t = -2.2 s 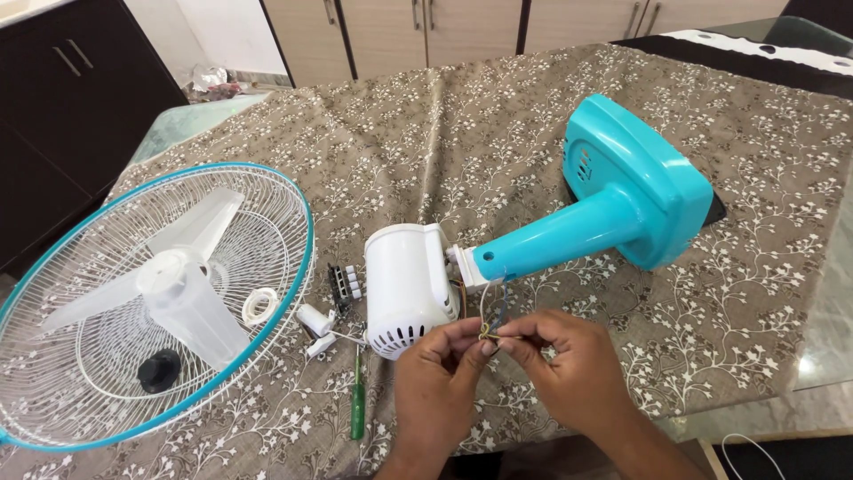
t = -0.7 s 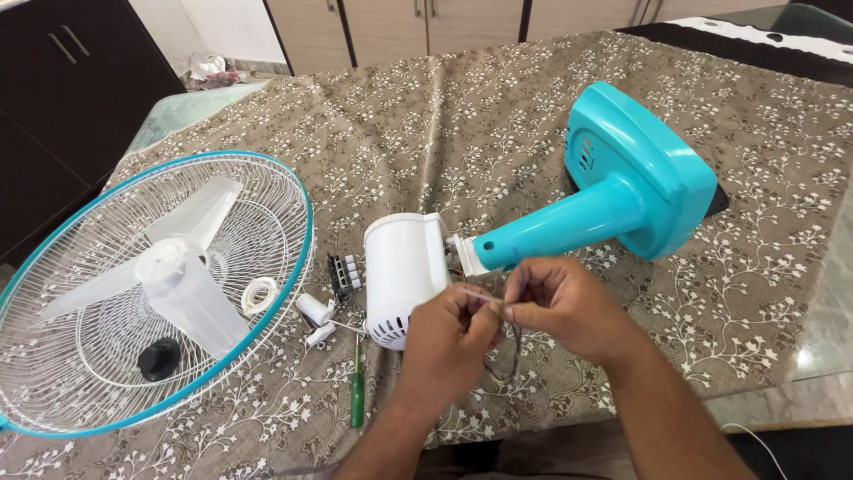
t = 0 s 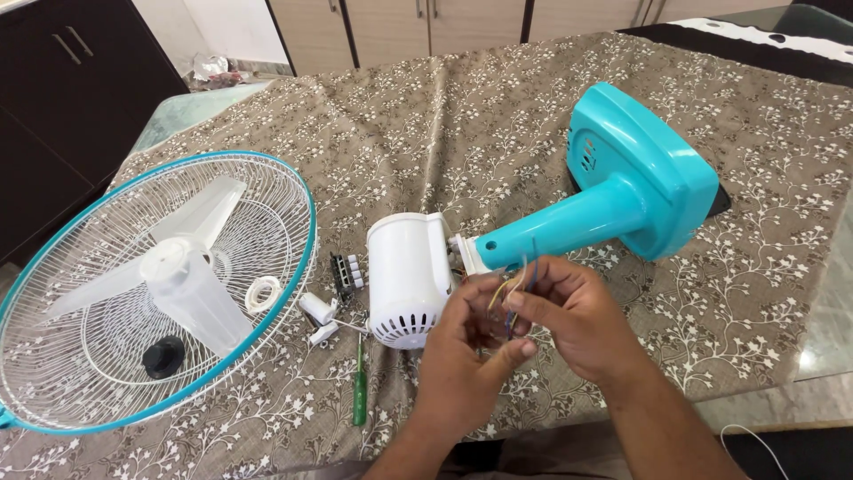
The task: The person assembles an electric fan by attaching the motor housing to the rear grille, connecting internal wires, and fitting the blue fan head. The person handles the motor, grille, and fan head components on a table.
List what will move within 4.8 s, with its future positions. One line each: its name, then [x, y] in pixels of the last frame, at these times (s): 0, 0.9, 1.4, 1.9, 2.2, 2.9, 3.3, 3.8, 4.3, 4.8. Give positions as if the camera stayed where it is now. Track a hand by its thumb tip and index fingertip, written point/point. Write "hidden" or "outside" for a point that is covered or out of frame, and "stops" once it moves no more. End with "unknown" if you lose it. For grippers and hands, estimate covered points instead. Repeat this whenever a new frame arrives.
bundle of thin colored wires: [509, 300] [505, 309] [494, 306] [495, 315] [497, 312] [493, 311] [487, 327] [471, 315] [489, 309] [483, 315]
left hand: [523, 339]/[505, 297] [493, 323]/[493, 322] [485, 315]/[496, 317] [490, 315]/[497, 330] [485, 316]/[494, 328] [474, 310]/[481, 327] [453, 307]/[477, 322] [444, 305]/[486, 294] [469, 307]/[502, 295] [335, 271]/[338, 286]
right hand: [517, 299]/[516, 298] [532, 285]/[537, 275] [508, 311]/[500, 301] [506, 319]/[506, 310] [519, 294]/[513, 297] [524, 294]/[522, 296] [558, 273]/[548, 279] [565, 276]/[558, 279] [492, 362]/[494, 362] [514, 335]/[517, 342]

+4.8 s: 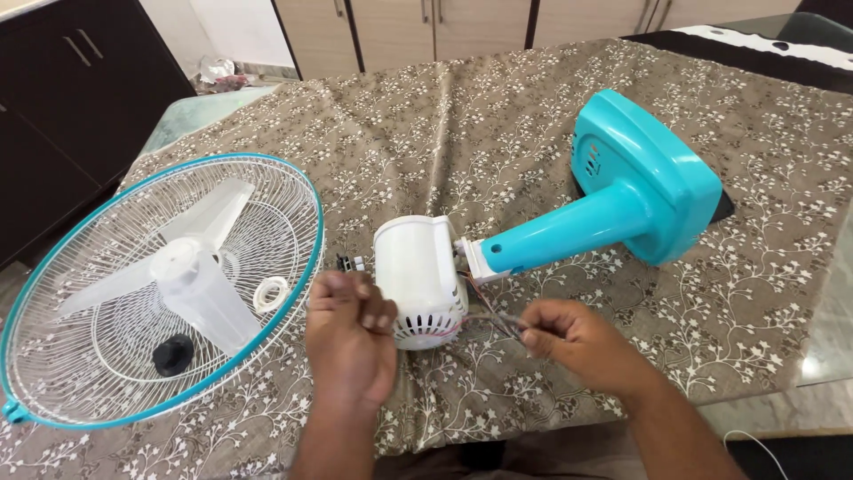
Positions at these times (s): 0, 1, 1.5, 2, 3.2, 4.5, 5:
bundle of thin colored wires: [490, 317] [478, 324] [478, 320] [481, 324] [490, 320] [499, 297] [529, 314]
left hand: [345, 272]/[348, 288] [467, 326]/[472, 320] [466, 327]/[465, 326] [485, 329]/[486, 332] [473, 326]/[470, 326] [473, 320]/[466, 301] [528, 353]/[508, 310]
right hand: [521, 338]/[523, 344] [494, 367]/[511, 362] [500, 334]/[503, 330] [498, 336]/[500, 330] [523, 322]/[509, 310] [517, 307]/[505, 312] [545, 298]/[525, 288]

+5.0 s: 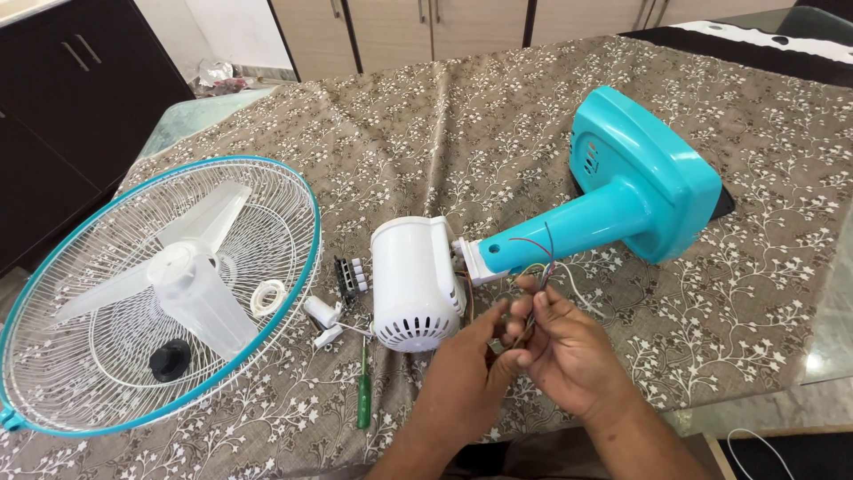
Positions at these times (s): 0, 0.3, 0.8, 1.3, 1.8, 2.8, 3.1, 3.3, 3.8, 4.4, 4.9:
bundle of thin colored wires: [529, 313] [526, 319] [530, 315] [516, 325] stops
left hand: [528, 353]/[507, 310] [510, 342]/[508, 334] [497, 336]/[494, 343] [522, 344]/[518, 345] [504, 333]/[510, 350] [505, 334]/[513, 351] [508, 337]/[517, 351] [507, 338]/[517, 352] [506, 336]/[520, 352] [511, 339]/[513, 348] [511, 332]/[517, 341]
right hand: [545, 297]/[525, 287] [554, 289]/[534, 287] [581, 276]/[570, 278] [522, 313]/[517, 313] [521, 313]/[515, 314] [518, 325]/[500, 316] [517, 333]/[512, 335] [516, 331]/[518, 332] [524, 325]/[511, 323] [515, 330]/[515, 328] [520, 317]/[519, 321]

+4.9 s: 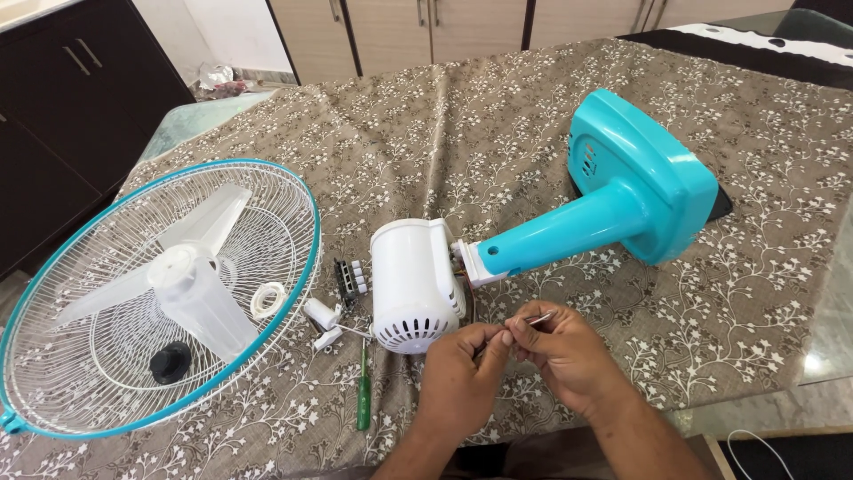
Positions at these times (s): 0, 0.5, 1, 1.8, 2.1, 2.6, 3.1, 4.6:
turquoise fan stand with base: [618, 209] [618, 209] [618, 208] [654, 193] [642, 208] [662, 236] [665, 240] [639, 250]
bundle of thin colored wires: [510, 329] [511, 325] [485, 324] [475, 317] [492, 323] [498, 321] [491, 326] [512, 340]
white fan motor housing: [413, 284] [413, 284] [413, 284] [413, 284] [413, 284] [437, 283] stops
left hand: [509, 336]/[515, 344] [502, 335]/[508, 343] [484, 327]/[488, 335] [471, 324]/[477, 333] [486, 330]/[489, 336] [498, 332]/[498, 330] [492, 332]/[487, 332] [518, 346]/[519, 365]
right hand: [518, 320]/[518, 324] [536, 302]/[529, 305] [553, 230]/[548, 236] [601, 215]/[602, 218] [601, 239]/[598, 235] [611, 259]/[602, 263] [610, 264]/[597, 269] [593, 281]/[582, 285]

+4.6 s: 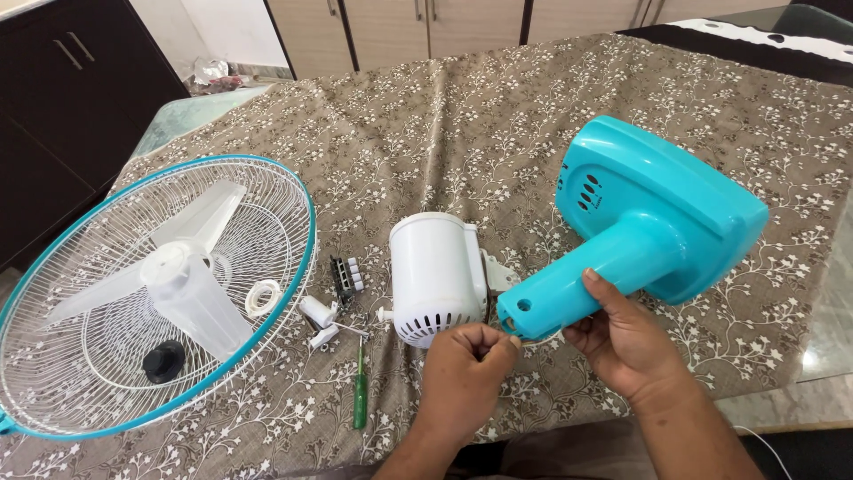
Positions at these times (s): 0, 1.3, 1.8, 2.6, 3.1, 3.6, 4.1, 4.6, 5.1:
turquoise fan stand with base: [636, 243] [621, 233] [597, 199] [596, 193] [592, 195] [595, 193] [594, 193] [586, 191] [594, 192]
bundle of thin colored wires: [510, 333] hidden [528, 322] [530, 320] [517, 334] [523, 329] stops
left hand: [516, 339]/[517, 358] [512, 329]/[516, 322] [514, 334]/[518, 337] [515, 338]/[527, 342] [502, 350]/[500, 348] [508, 334]/[520, 343] [512, 339]/[513, 334] [525, 345]/[524, 340] [518, 341]/[523, 333]
right hand: [590, 274]/[579, 278] [587, 277]/[550, 269] [562, 293]/[530, 282] [575, 283]/[536, 288] [567, 286]/[533, 290] [566, 285]/[534, 286] [565, 283]/[536, 285] [562, 283]/[536, 286] [569, 281]/[540, 283]

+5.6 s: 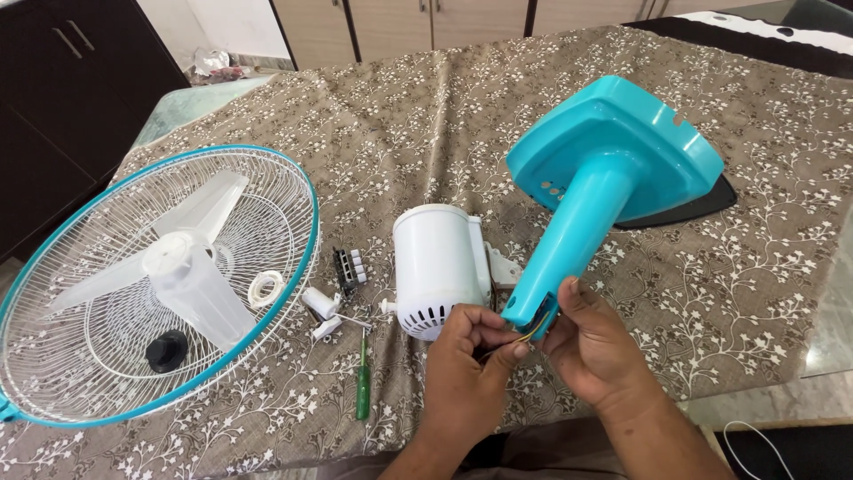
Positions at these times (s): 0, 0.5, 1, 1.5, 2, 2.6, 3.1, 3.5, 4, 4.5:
turquoise fan stand with base: [601, 187] [602, 185] [600, 184] [603, 184] [576, 185] [563, 188] [543, 193] [494, 157] [435, 175] [373, 171]
bundle of thin colored wires: [526, 336] [530, 342] [536, 342] [547, 348] [544, 346] [534, 340] [544, 353] [541, 362] [492, 363] [440, 335]
left hand: [523, 344]/[503, 328] [522, 355]/[501, 335] [533, 352]/[508, 346] [533, 360]/[517, 349] [534, 358]/[515, 335] [532, 350]/[505, 308] [551, 360]/[556, 323] [535, 368]/[533, 304] [460, 294]/[493, 320] [393, 270]/[453, 264]
right hand: [575, 279]/[542, 279] [583, 276]/[550, 278] [576, 275]/[545, 282] [584, 273]/[553, 279] [577, 274]/[547, 283] [554, 287]/[542, 280] [549, 299]/[545, 285] [542, 301]/[527, 265] [495, 299]/[478, 280] [440, 398]/[467, 365]

